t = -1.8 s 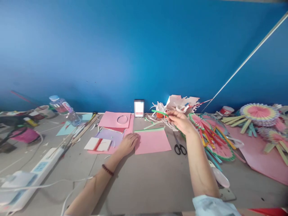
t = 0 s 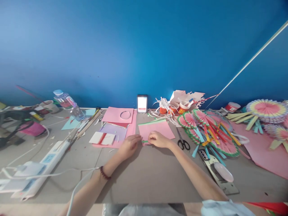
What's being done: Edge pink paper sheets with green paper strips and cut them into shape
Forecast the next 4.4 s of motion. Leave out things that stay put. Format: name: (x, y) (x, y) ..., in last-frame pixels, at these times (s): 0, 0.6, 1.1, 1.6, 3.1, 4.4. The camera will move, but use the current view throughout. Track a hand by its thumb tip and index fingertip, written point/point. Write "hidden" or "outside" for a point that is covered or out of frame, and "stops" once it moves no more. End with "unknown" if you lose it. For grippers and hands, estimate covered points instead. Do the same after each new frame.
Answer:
left hand: (137, 142)/(144, 139) (137, 144)/(144, 142) (137, 144)/(144, 142) (135, 148)/(144, 145) (137, 150)/(144, 147) (138, 149)/(145, 147)
right hand: (149, 141)/(150, 144) (150, 142)/(152, 146) (150, 142)/(151, 147) (149, 142)/(150, 147) (148, 143)/(149, 145) (155, 141)/(156, 144)

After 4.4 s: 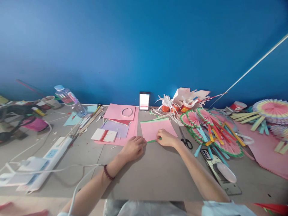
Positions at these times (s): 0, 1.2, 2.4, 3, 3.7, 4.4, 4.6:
left hand: (140, 147)/(147, 145) (147, 152)/(150, 143) (146, 151)/(150, 143) (146, 151)/(150, 143) (149, 143)/(146, 147) (157, 152)/(159, 145) (156, 152)/(158, 146)
right hand: (157, 139)/(158, 142) (157, 140)/(159, 142) (162, 140)/(163, 143) (162, 139)/(163, 142) (162, 140)/(163, 143) (162, 140)/(164, 142) (163, 138)/(167, 142)

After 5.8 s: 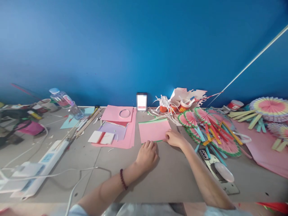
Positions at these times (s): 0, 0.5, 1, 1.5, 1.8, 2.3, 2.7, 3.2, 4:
pink paper sheet with green edge: (155, 131) (155, 131) (154, 134) (154, 134) stops
short green paper strip: hidden hidden hidden hidden hidden hidden hidden (149, 116) (161, 135)
left hand: (154, 152)/(156, 147) (154, 151)/(155, 149) (153, 152)/(152, 154) (153, 152)/(151, 156) (154, 152)/(151, 157) (154, 152)/(151, 156) (154, 152)/(151, 156) (154, 152)/(151, 156) (159, 157)/(159, 151)
right hand: (164, 140)/(168, 140) (169, 132)/(169, 135) (172, 124)/(169, 123) (160, 115)/(157, 114) (154, 115)/(152, 116) (152, 115)/(151, 114) (151, 115)/(150, 116) (151, 115)/(150, 116) (162, 136)/(164, 136)

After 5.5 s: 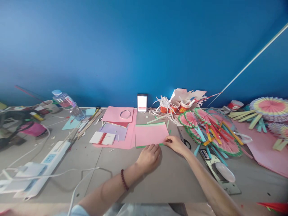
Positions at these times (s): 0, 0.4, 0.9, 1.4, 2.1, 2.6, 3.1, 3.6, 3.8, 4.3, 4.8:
right hand: (164, 143)/(164, 144) (164, 143)/(164, 144) (164, 143)/(164, 143) (166, 143)/(166, 143) (167, 143)/(167, 144) (169, 149)/(162, 142) (174, 151)/(167, 145) (166, 126)/(163, 127) (159, 119)/(156, 118) (156, 116)/(155, 116) (156, 111)/(155, 111)

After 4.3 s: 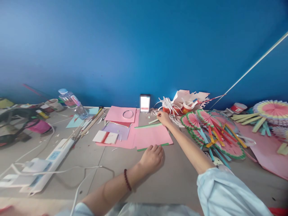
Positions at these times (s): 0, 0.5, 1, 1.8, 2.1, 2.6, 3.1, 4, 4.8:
short green paper strip: hidden (158, 115) (164, 134) (169, 146) stops
left hand: (162, 158)/(163, 149) (161, 157)/(162, 150) (160, 156)/(161, 152) (163, 157)/(167, 151) stops
right hand: (158, 116)/(157, 116) (159, 112)/(158, 112) (166, 133)/(166, 132) (172, 144)/(173, 145) (172, 144)/(173, 145) (172, 144)/(173, 144) (172, 144)/(173, 144) (172, 145)/(173, 145) (174, 154)/(168, 148)

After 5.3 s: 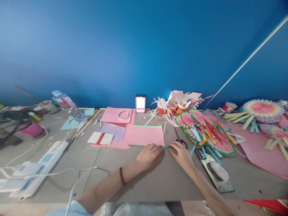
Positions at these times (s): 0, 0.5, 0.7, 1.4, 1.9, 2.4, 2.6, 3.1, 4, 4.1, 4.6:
pink paper sheet with green edge: (146, 136) (145, 135) (145, 135) (144, 134) (144, 133) (146, 132) (146, 132) (146, 133) (147, 133) (147, 134) (142, 129)
long green paper strip: (141, 146) (139, 145) (139, 145) (135, 144) (135, 143) (135, 142) (135, 142) (136, 142) (137, 143) (138, 144) (136, 137)
short green paper strip: (166, 147) (164, 147) (164, 145) (158, 137) (157, 136) (158, 137) (158, 137) (158, 138) (158, 141) (160, 146) (155, 140)
black-handled scissors: (181, 142) (181, 142) (181, 142) (180, 142) (181, 145) (170, 152) (169, 151) (169, 151) (177, 149) (180, 146) (180, 145)
left hand: (159, 155)/(164, 149) (161, 149)/(161, 147) (162, 146)/(162, 146) (156, 139)/(156, 141) (154, 138)/(154, 141) (154, 138)/(155, 141) (155, 138)/(157, 141) (155, 139)/(156, 142) (158, 142)/(160, 143) (162, 148)/(163, 147) (152, 142)/(156, 141)
right hand: (171, 148)/(168, 146) (167, 146)/(165, 147) (168, 145)/(165, 145) (179, 145)/(182, 145) (179, 148)/(181, 147) (167, 156)/(170, 156) (167, 155)/(169, 156) (167, 155)/(168, 156) (173, 147)/(174, 150) (176, 144)/(177, 149) (177, 145)/(181, 149)

